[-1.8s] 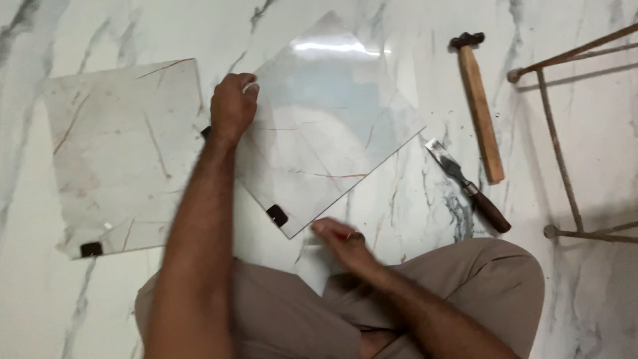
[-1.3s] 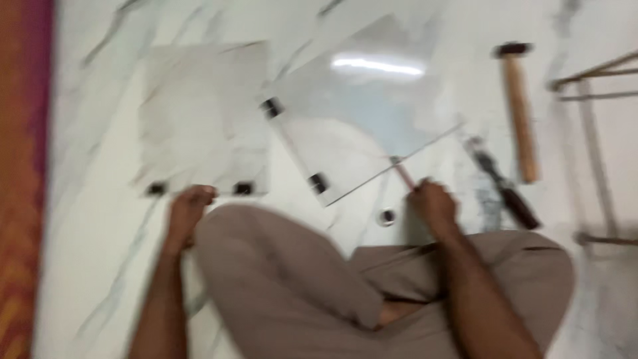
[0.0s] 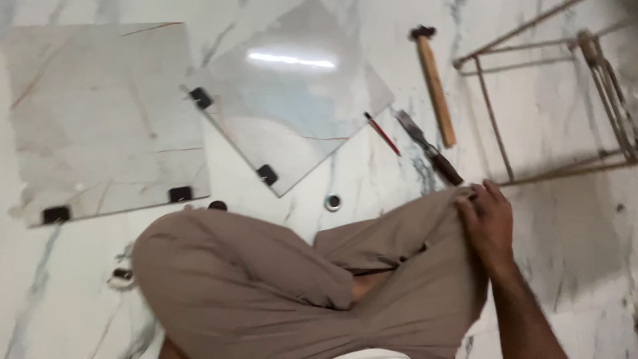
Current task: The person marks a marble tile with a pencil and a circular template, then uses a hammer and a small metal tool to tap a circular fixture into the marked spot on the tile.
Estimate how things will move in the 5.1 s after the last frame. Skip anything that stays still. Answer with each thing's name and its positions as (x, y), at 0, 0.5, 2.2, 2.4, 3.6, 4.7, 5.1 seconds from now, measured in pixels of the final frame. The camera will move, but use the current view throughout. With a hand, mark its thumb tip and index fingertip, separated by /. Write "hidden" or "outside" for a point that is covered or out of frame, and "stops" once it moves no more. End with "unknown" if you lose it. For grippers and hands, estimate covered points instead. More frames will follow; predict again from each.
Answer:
left hand: (260, 254)/(248, 248) (297, 261)/(277, 252) unknown
right hand: (464, 199)/(474, 184) (440, 304)/(445, 295) outside outside (514, 208)/(533, 190) (435, 218)/(435, 185) (438, 138)/(447, 130)

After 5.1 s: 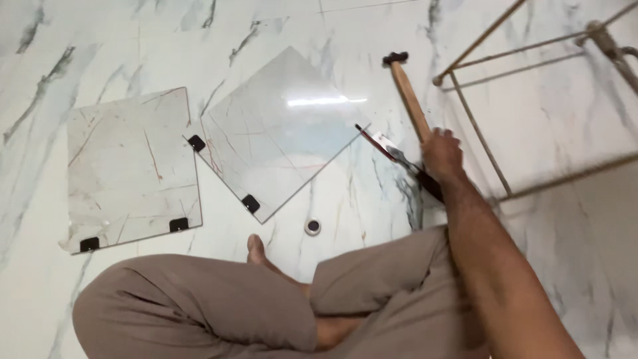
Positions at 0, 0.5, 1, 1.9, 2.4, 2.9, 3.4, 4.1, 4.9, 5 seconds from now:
wooden-handled ball-peen hammer: (412, 103) (417, 103) (456, 132) (389, 149) (380, 152) (370, 160) (368, 159) (357, 155) (372, 162) (370, 162)
small thin metal punch: hidden hidden (287, 150) (305, 142) stops
left hand: (105, 231)/(98, 235) (87, 257)/(83, 259) (296, 149)/(293, 146) (309, 141)/(309, 138) (310, 144)/(310, 141) stops
right hand: (420, 146)/(431, 140) (419, 131)/(433, 135) (416, 179)/(417, 177) (380, 188)/(378, 192) (379, 182)/(384, 167) (379, 178)/(381, 164) (373, 178)/(379, 151) (364, 172)/(357, 146) (373, 175)/(376, 151) (372, 175)/(374, 151)

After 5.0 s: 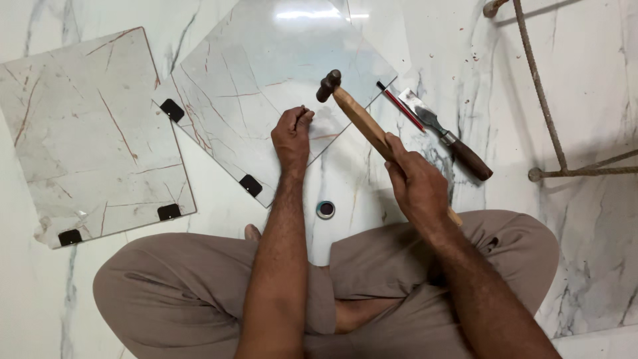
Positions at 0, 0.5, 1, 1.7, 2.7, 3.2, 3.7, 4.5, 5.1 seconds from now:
right hand: (387, 165)/(390, 134) (377, 166)/(372, 137) (384, 168)/(385, 138) (379, 169)/(378, 140) (385, 165)/(388, 135) (380, 166)/(377, 138) (386, 166)/(388, 137) (381, 168)/(378, 140) (390, 167)/(393, 137)

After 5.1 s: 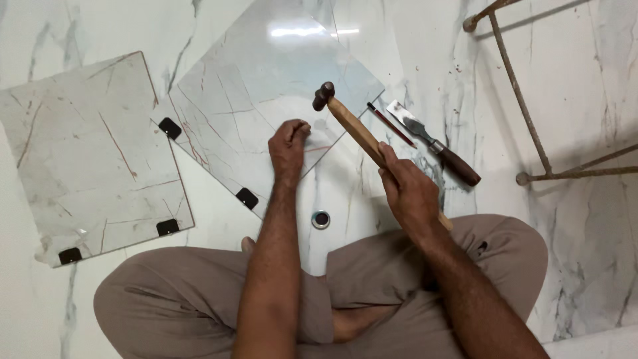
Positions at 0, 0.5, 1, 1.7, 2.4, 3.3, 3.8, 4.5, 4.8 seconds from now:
right hand: (381, 173)/(382, 145) (375, 176)/(372, 148) (378, 179)/(374, 150) (375, 177)/(375, 149) (381, 177)/(380, 148) (374, 182)/(367, 152) (381, 170)/(391, 138) (376, 177)/(372, 148) (379, 178)/(375, 148)

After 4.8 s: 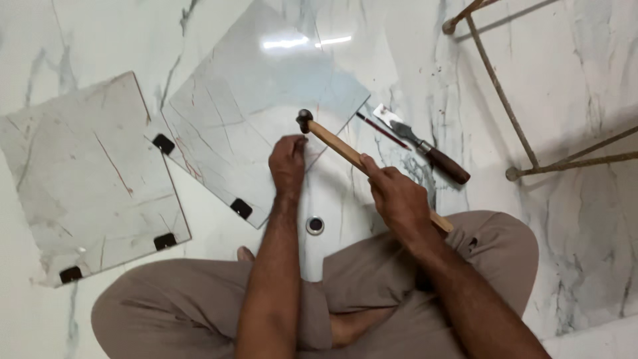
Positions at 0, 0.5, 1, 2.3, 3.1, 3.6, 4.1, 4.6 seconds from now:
wooden-handled ball-peen hammer: (369, 170) (367, 161) (363, 165) (416, 217) (416, 217) (416, 217) (399, 207) (387, 192)
small round metal fixture: (315, 225) (315, 225) (315, 225) (328, 229) (348, 232) (337, 218) stops
small thin metal punch: (300, 142) (297, 140) (300, 139) (250, 157) (272, 163) (276, 158) (282, 144) (283, 144)
left hand: (303, 140)/(301, 138) (300, 139)/(299, 137) (302, 139)/(299, 139) (253, 156)/(258, 156) (272, 161)/(274, 161) (280, 155)/(281, 152) (290, 145)/(288, 143) (292, 142)/(290, 143)
right hand: (372, 182)/(365, 153) (370, 177)/(374, 146) (369, 180)/(363, 154) (338, 233)/(330, 207) (349, 238)/(344, 209) (336, 225)/(340, 205) (394, 221)/(395, 183) (384, 206)/(390, 171)

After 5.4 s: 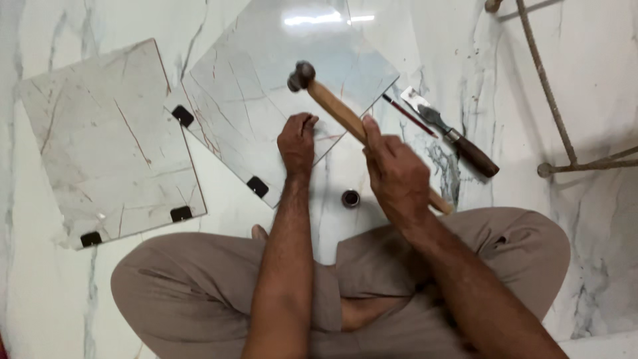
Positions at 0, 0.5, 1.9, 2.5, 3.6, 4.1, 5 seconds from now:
wooden-handled ball-peen hammer: (365, 136) (391, 155) (385, 156) (376, 158) (374, 159) (385, 166) (416, 193)
small thin metal punch: (307, 121) (300, 120) (297, 123) (304, 126) (304, 129) (308, 130) (286, 119)
left hand: (312, 119)/(309, 118) (309, 118)/(306, 120) (307, 120)/(304, 121) (310, 120)/(305, 124) (310, 125)/(304, 126) (312, 129)/(309, 127) (295, 114)/(293, 119)
right hand: (368, 155)/(365, 122) (382, 165)/(389, 126) (375, 164)/(380, 126) (370, 163)/(358, 131) (368, 169)/(365, 137) (378, 166)/(365, 134) (394, 193)/(398, 160)

